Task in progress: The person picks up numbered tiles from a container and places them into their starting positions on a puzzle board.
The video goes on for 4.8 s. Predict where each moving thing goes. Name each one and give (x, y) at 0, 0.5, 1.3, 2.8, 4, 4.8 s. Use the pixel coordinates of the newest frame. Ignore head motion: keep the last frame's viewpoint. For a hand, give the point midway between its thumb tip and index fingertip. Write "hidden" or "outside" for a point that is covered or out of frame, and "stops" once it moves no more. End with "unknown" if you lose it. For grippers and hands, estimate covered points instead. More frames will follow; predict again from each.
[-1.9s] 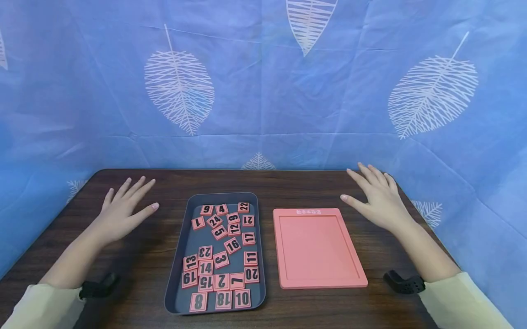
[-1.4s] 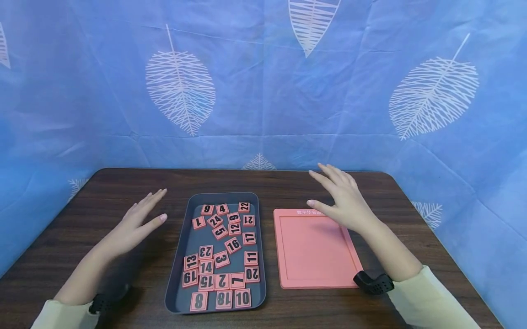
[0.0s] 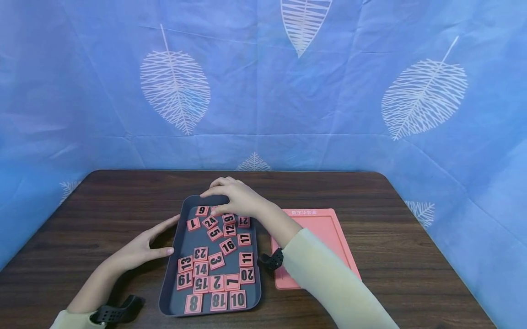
pink number 1 tile: (194, 224) (194, 224) (193, 222) (199, 216) (246, 202) (280, 215)
right hand: (212, 205) (205, 212) (197, 220) (204, 218) (251, 205) (285, 217)

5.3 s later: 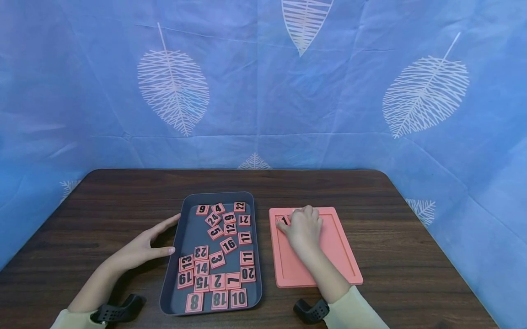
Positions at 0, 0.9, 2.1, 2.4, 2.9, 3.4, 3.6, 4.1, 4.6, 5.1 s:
right hand: (289, 227) (287, 226) (288, 224) (289, 217) (282, 210) (264, 217) (259, 222) (248, 233) (242, 243) (238, 249)

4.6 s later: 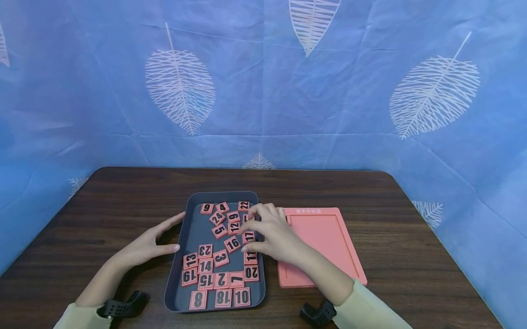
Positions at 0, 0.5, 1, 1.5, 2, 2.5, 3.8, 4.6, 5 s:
right hand: (246, 242) (243, 248) (243, 252) (242, 229) (238, 210) (234, 211) (246, 201) (236, 214) (231, 226)

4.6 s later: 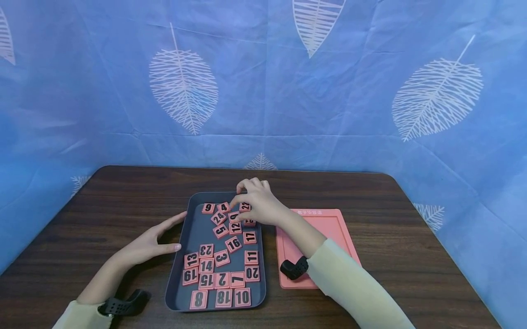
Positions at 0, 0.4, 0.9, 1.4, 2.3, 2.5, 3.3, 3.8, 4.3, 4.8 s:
pink number 2 tile: (222, 280) (222, 280) (222, 280) (222, 280) (224, 279) (223, 279) (220, 282) (220, 279) (219, 279) (222, 266)
right hand: (238, 214) (233, 226) (227, 255) (227, 279) (229, 283) (228, 282) (227, 280) (227, 278) (226, 279) (232, 268)

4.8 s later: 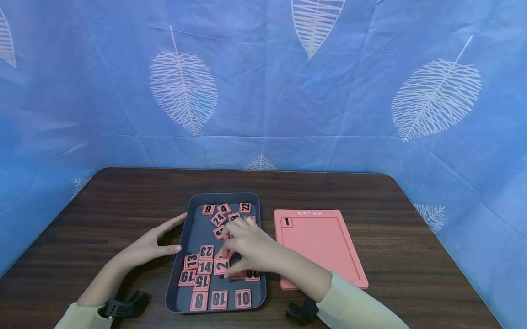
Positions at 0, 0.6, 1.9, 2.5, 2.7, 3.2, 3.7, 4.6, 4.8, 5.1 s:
pink number 2 tile: (221, 266) (249, 237) (302, 221) stops
right hand: (231, 268) (258, 243) (308, 227) (308, 230) (308, 228) (309, 222) (283, 224) (232, 257) (230, 260) (230, 261)

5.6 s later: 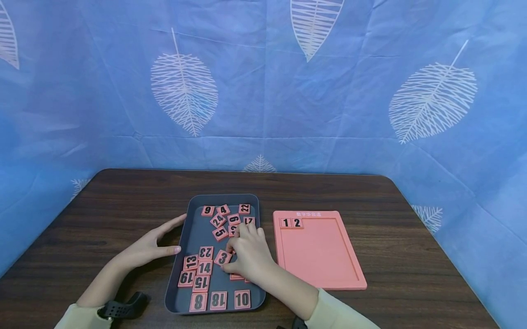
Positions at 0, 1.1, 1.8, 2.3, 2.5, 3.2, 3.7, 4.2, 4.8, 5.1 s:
pink number 3 tile: (222, 259) (256, 243) (289, 230) (304, 224) stops
right hand: (230, 263) (262, 244) (296, 232) (312, 225) (314, 225) (317, 223) (316, 224) (315, 224) (311, 215) (298, 212)

